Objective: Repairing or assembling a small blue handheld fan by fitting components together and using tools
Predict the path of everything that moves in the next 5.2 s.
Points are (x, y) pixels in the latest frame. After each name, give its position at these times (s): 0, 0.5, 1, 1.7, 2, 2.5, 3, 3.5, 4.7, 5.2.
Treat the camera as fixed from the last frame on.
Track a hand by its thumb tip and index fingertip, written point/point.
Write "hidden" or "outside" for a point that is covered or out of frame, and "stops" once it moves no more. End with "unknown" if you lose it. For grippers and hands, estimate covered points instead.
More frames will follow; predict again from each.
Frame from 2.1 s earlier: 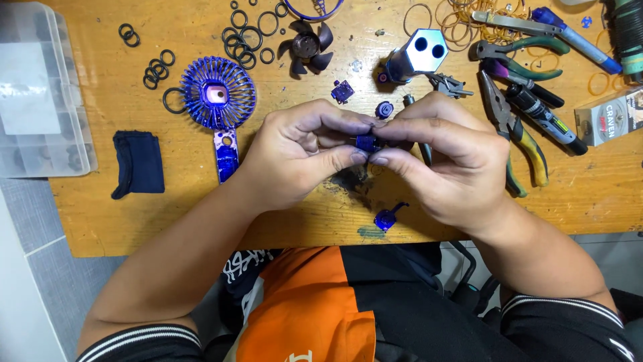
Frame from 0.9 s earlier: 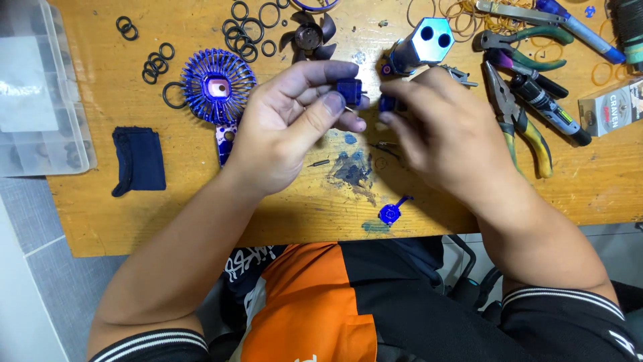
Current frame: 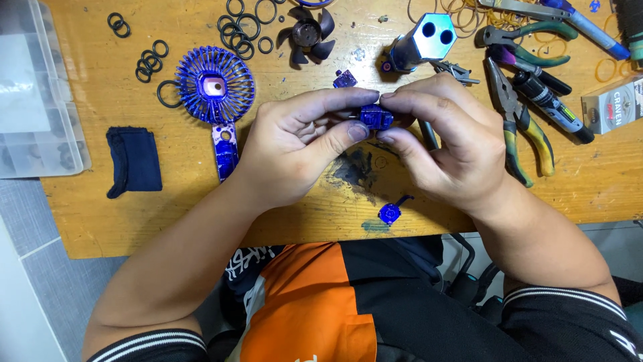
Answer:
blue fan body with cage and handle: (216, 102) (216, 102) (216, 102) (216, 102) (216, 102) (216, 102) (216, 102) (216, 102) (257, 123) (349, 82)
small blue motor housing: (370, 117) (373, 121) (372, 127) (378, 132) (391, 118) (403, 129) (397, 128) (389, 123) hidden (412, 200)
round blue motor end cap: (386, 120) (387, 123) (385, 133) (388, 148) hidden hidden hidden hidden hidden hidden
left hand: (362, 135)/(372, 95) (364, 138)/(369, 104) (362, 142)/(370, 111) (365, 139)/(368, 67) (319, 285)/(327, 281) (242, 303)/(247, 298) (222, 262)/(224, 260) (234, 272)/(235, 276) (268, 178)/(256, 163) (345, 139)/(341, 121)
right hand: (381, 130)/(388, 99) (383, 136)/(391, 104) (380, 144)/(387, 114) (381, 156)/(374, 111) (388, 145)/(394, 105) (392, 153)/(398, 112) (390, 142)/(402, 101) (391, 140)/(385, 105) (458, 171)/(443, 162) (391, 224)/(397, 196)

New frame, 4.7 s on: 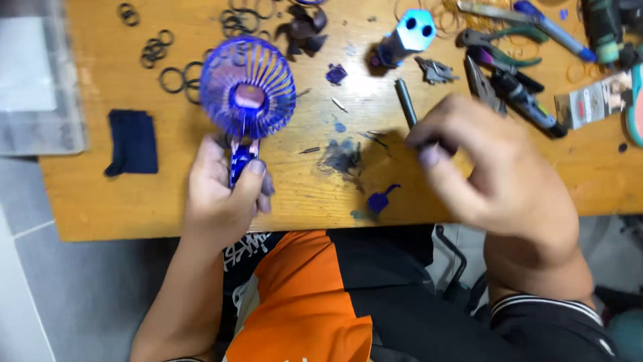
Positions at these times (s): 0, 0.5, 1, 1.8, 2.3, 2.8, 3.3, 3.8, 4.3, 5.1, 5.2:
blue fan body with cage and handle: (247, 106) (322, 54) (356, 19) (380, 52) (379, 53) (380, 54) (381, 47) (382, 49) (383, 52) (388, 59) (392, 64)
small blue motor housing: hidden (395, 188) (449, 72) (417, 54) (417, 52) (411, 49) (409, 51) (414, 52) (414, 57) (415, 68) hidden
small blue cover plate with thin tail: (378, 202) (374, 198) (356, 167) stops
left hand: (258, 162)/(247, 149) (325, 114)/(323, 99) (323, 61)/(345, 74) (362, 122)/(371, 54) (358, 122)/(373, 67) (357, 117)/(377, 71) (361, 116)/(373, 77) (362, 119)/(374, 84) (359, 119)/(376, 81) (358, 127)/(381, 78) (358, 130)/(380, 78)
right hand: (431, 150)/(419, 144) (375, 211)/(381, 184) (437, 90)/(449, 48) (415, 64)/(443, 38) (409, 64)/(431, 41) (415, 66)/(441, 44) (407, 62)/(429, 52) (413, 65)/(429, 52) (414, 66)/(429, 52) (429, 67)/(449, 30) (427, 78)/outside

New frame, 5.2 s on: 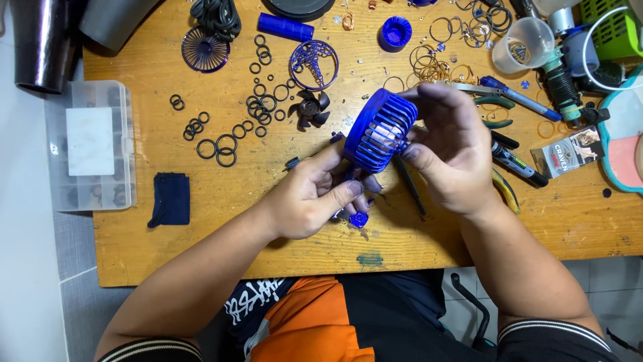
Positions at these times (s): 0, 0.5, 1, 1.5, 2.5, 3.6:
blue fan body with cage and handle: (379, 140) (385, 148) (378, 150) (373, 150) (359, 162) (358, 165)
left hand: (357, 188)/(373, 148) (358, 193)/(377, 159) (352, 191)/(371, 141) (366, 200)/(363, 141) (351, 163)/(355, 141) (350, 164)/(355, 147)
right hand: (408, 148)/(423, 92) (407, 162)/(402, 92) (401, 147)/(411, 107) (416, 158)/(402, 114) (384, 170)/(377, 117) (384, 172)/(377, 122)

